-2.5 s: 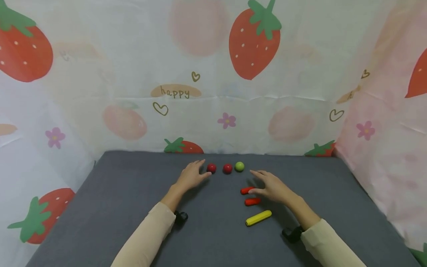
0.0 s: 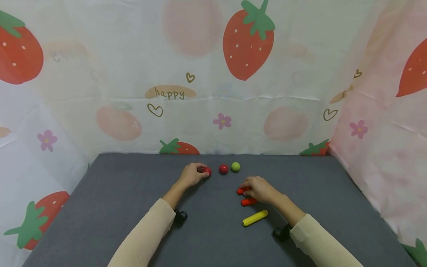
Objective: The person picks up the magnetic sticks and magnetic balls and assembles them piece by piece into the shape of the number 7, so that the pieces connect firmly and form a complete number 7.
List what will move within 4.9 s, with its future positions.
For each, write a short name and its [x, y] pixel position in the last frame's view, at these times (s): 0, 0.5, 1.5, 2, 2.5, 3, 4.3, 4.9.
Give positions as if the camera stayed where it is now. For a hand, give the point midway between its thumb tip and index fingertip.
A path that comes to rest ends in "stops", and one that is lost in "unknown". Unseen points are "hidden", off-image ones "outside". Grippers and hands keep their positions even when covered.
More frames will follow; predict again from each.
red magnetic ball: [207, 171] [204, 178] [191, 192] stops
short red magnetic stick: [244, 191] [244, 191] [244, 191] [243, 190] [242, 187] [231, 183] [204, 191] [202, 192]
left hand: [207, 168] [204, 174] [191, 187] stops
right hand: [237, 188] [237, 188] [237, 187] [237, 187] [236, 186] [226, 182] [201, 187] [199, 189]

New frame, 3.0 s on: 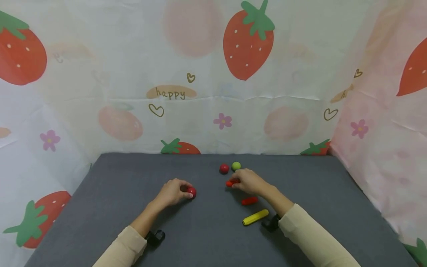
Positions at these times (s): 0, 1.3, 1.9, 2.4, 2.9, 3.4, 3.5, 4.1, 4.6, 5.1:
short red magnetic stick: [232, 182] [205, 191] stops
right hand: [227, 182] [202, 187] [199, 188] [200, 188] [202, 188] [203, 188] [204, 185] [218, 167] [223, 162] [229, 162]

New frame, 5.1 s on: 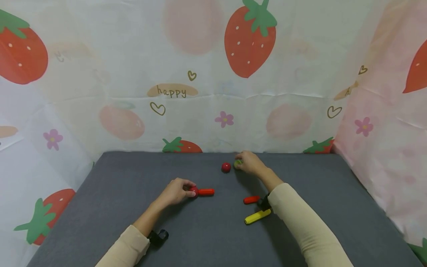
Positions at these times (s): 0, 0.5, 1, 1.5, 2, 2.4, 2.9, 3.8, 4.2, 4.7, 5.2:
green magnetic ball: [238, 164] [238, 165] [238, 166] [235, 172] [228, 178] [222, 183] [219, 188] stops
right hand: [231, 161] [232, 162] [233, 164] [230, 169] [224, 175] [219, 180] [214, 183] [215, 184] [215, 184] [216, 184] [225, 184]

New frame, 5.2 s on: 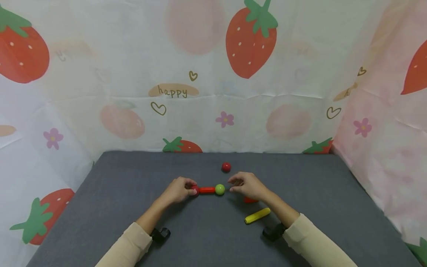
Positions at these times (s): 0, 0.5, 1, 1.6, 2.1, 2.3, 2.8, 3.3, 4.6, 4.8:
short red magnetic stick: [251, 200] [251, 200] [250, 200] [248, 199] [231, 214] [227, 220] [220, 236] [220, 243] [218, 235] [219, 235]
right hand: [226, 184] [241, 195] [245, 196] [242, 197] [227, 212] [223, 217] [217, 232] [217, 238] [214, 230] [216, 225]

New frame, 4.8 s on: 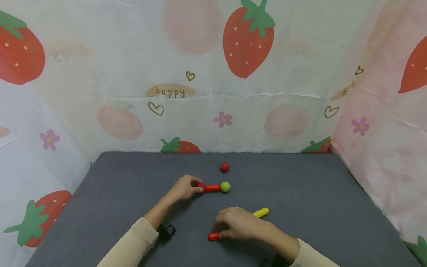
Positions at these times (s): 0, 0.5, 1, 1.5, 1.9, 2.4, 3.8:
long yellow magnetic stick: [259, 214] [259, 214] [259, 214] [252, 217] stops
right hand: [214, 226] [230, 212] [243, 209] [248, 212] stops

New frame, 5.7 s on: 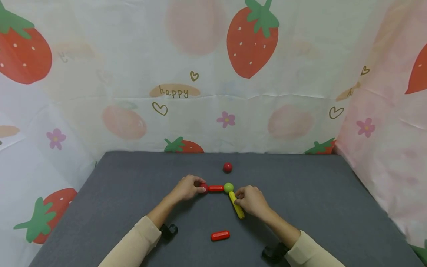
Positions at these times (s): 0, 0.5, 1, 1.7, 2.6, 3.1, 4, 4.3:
right hand: [230, 195] [228, 198] [226, 198] [226, 199] [228, 192] [225, 183] stops

